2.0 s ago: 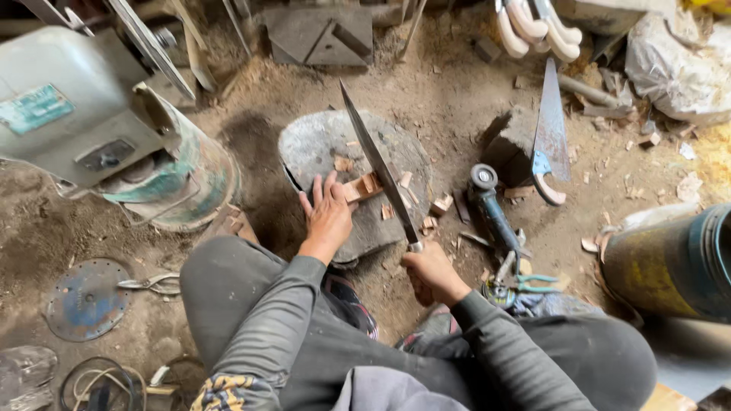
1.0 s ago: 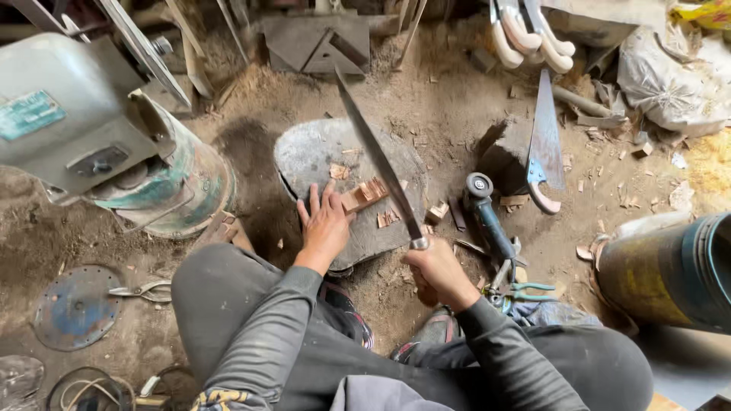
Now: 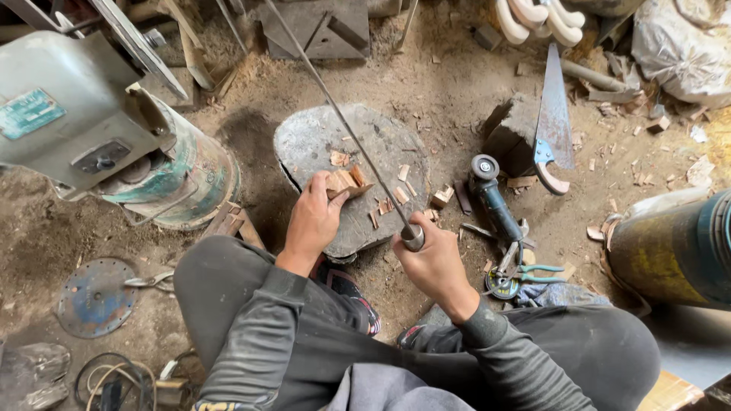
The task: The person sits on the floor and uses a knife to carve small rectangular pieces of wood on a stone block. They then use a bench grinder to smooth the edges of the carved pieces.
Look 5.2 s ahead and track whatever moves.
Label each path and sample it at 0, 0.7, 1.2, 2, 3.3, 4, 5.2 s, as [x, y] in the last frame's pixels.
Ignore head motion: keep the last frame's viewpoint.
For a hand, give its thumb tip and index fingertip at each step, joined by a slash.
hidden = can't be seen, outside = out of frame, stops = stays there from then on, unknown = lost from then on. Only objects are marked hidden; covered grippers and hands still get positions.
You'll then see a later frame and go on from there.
machete with wooden handle: [363, 154] [358, 156] [356, 174] [364, 181] [381, 145] [393, 143] [345, 228]
rectangular wooden block: [343, 184] [345, 185] [344, 189] [340, 195] [339, 163] [363, 176] [321, 110]
left hand: [343, 194]/[326, 177] [342, 198]/[327, 180] [337, 209]/[319, 185] [328, 213]/[319, 184] [335, 179]/[301, 160] [365, 173]/[360, 172] [326, 129]/[307, 116]
right hand: [399, 240]/[407, 235] [392, 248]/[398, 245] [384, 259]/[388, 250] [387, 254]/[395, 249] [395, 198]/[405, 191] [388, 184]/[401, 173] [378, 289]/[386, 293]

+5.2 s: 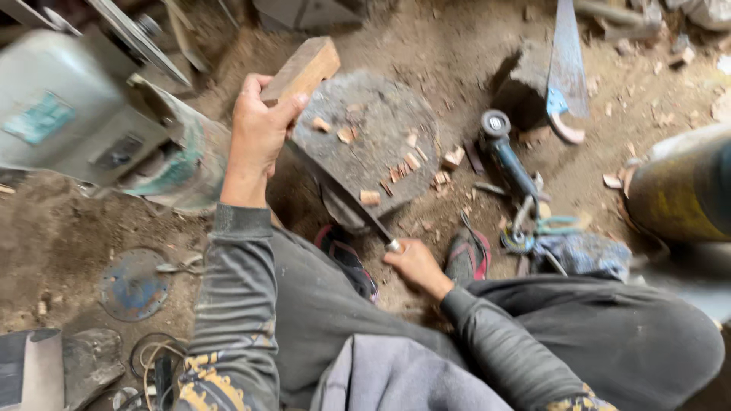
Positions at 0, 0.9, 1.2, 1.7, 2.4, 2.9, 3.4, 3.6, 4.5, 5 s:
machete with wooden handle: [346, 199] [368, 132] [371, 162] [385, 113] [366, 141] [373, 129] stops
rectangular wooden block: [299, 75] [352, 160] [347, 159] [352, 156] [335, 144] [313, 142] [318, 153] [341, 124] [340, 131] [340, 131]
teal and yellow bucket: [688, 188] [688, 188] [688, 188] [688, 188] [688, 188] [688, 188] outside outside outside [713, 180]
left hand: [306, 96]/[286, 84] [352, 177]/[337, 158] [353, 177]/[339, 158] [353, 171]/[339, 150] [338, 161]/[317, 144] [328, 165]/[298, 166] [349, 130]/[329, 115] [376, 112]/[362, 94] [449, 90]/[440, 65] [451, 127]/[452, 133]
right hand: [384, 257]/[393, 260] [403, 220]/[412, 218] [405, 216]/[414, 222] [404, 211]/[417, 216] [400, 205]/[407, 205] [474, 183]/[472, 182] [719, 193]/outside [717, 186]/outside [671, 201]/[677, 206] [687, 143]/[714, 162]

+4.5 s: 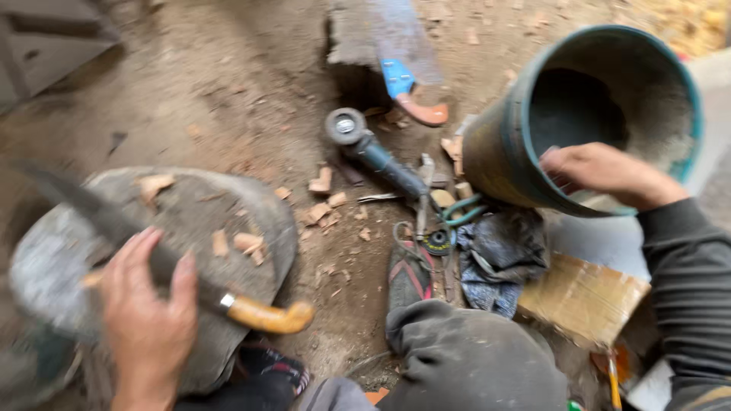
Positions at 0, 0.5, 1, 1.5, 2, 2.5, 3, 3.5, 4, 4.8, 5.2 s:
machete with wooden handle: [171, 265] [171, 265] [171, 265] [204, 263] [178, 249] [240, 231] [150, 290] [223, 293] [224, 282] [208, 263] [197, 265]
rectangular wooden block: [103, 285] [103, 285] [103, 285] [103, 285] [146, 321] [169, 315] [164, 330] [175, 324] [184, 317] [181, 317] [166, 325]
teal and yellow bucket: [588, 126] [565, 191] stops
left hand: [189, 259]/[156, 236] [186, 362]/[214, 329] [210, 357]/[237, 368] [163, 343]/[126, 338] [143, 372]/[103, 363] [131, 352]/[122, 356] [131, 370]/[100, 372] [158, 377]/[136, 375] [155, 355]/[138, 360] [103, 362]/[155, 327] [179, 362]/[134, 364]
right hand: [543, 181]/[554, 175] [525, 144]/[557, 166] outside [267, 337]/[255, 307] [270, 358]/[278, 343] outside [240, 405]/[244, 404] [289, 390]/[302, 396] [294, 355]/[301, 361] [281, 354]/[290, 332] [272, 353]/[278, 330]

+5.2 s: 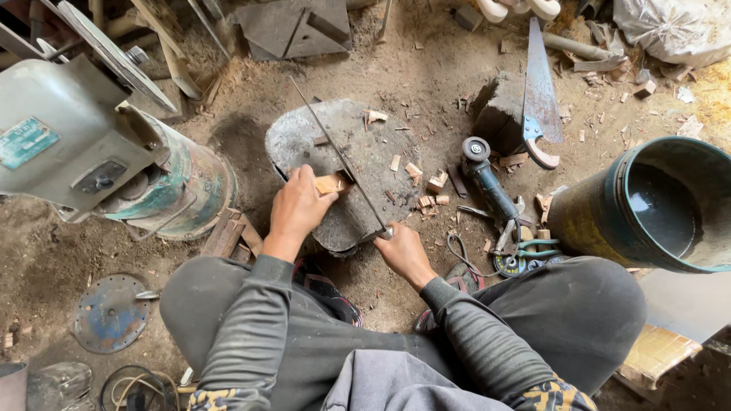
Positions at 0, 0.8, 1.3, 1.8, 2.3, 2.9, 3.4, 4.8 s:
machete with wooden handle: [348, 171] [368, 194] [351, 200] [355, 192] [421, 116] [413, 118] [374, 191] [352, 179]
rectangular wooden block: [329, 184] [331, 204] [327, 210] [331, 199] [329, 203] [325, 203] [331, 169] [333, 187]
left hand: [338, 201]/[313, 186] [332, 216]/[313, 198] [329, 219]/[314, 202] [330, 221]/[315, 204] [326, 219]/[312, 203] [321, 222]/[307, 205] [337, 196]/[331, 184] [346, 200]/[323, 187]
right hand: [380, 244]/[384, 237] [392, 249]/[397, 253] [384, 251]/[391, 255] [389, 249]/[395, 255] [399, 229]/[407, 240] [393, 233]/[399, 241] [390, 255]/[399, 262] [382, 250]/[382, 245]

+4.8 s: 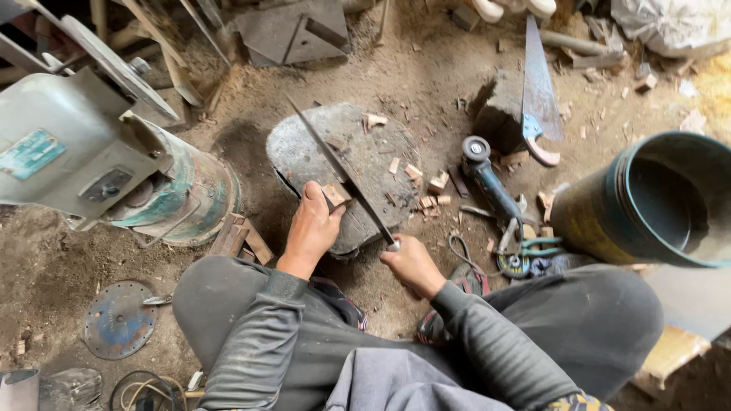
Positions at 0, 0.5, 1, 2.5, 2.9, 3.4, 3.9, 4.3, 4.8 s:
machete with wooden handle: [352, 186] [374, 199] [351, 145] [338, 157] [362, 198] [448, 94] [357, 176] [368, 193] [440, 121]
rectangular wooden block: [333, 195] [346, 203] [345, 203] [348, 207] [351, 212] [353, 206] [352, 210] [350, 206] [347, 218]
left hand: [347, 207]/[323, 196] [356, 215]/[334, 203] [354, 216]/[332, 202] [359, 219]/[335, 206] [356, 218]/[337, 205] [357, 223]/[335, 211] [357, 219]/[335, 206] [356, 219]/[335, 208] [351, 224]/[331, 215]
right hand: [384, 256]/[384, 250] [392, 238]/[397, 241] [385, 244]/[390, 242] [382, 248]/[384, 239] [393, 256]/[396, 259] [402, 222]/[408, 230] [396, 254]/[397, 247] [397, 255]/[400, 253] [401, 234]/[411, 243]

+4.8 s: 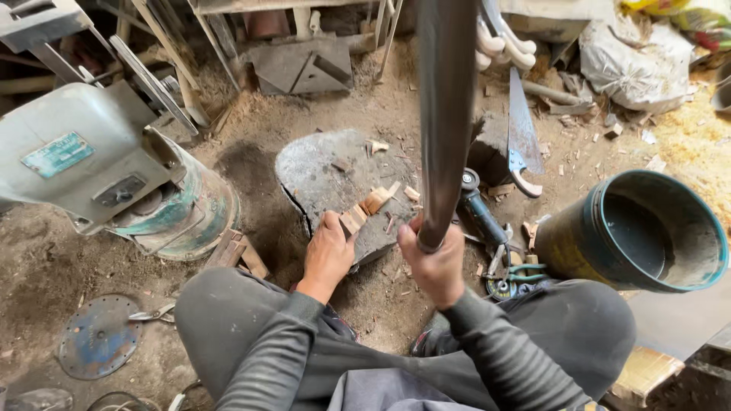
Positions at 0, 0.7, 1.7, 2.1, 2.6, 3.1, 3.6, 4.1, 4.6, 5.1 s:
machete with wooden handle: [443, 131] [368, 204] [419, 136] [378, 205] [376, 189] [355, 187] [344, 185] [354, 157] [366, 197] [348, 208]
rectangular wooden block: [351, 220] [347, 211] [350, 215] [335, 206] [345, 201] [349, 204] [345, 209] [348, 207] [345, 207] [346, 221]
left hand: [355, 227]/[336, 218] [351, 233]/[334, 220] [350, 237]/[335, 219] [342, 215]/[317, 214] [350, 207]/[333, 190] [350, 219]/[338, 204] [344, 218]/[335, 207] [351, 219]/[336, 207] [349, 219]/[336, 200] [349, 221]/[344, 192]
right hand: [404, 234]/[412, 244] [395, 260]/[400, 261] [402, 240]/[410, 247] [394, 268]/[402, 272] [398, 264]/[402, 250] [381, 261]/[390, 248] [381, 260]/[385, 247] [380, 252]/[389, 257] [368, 256]/[375, 260] [370, 268]/[379, 258]

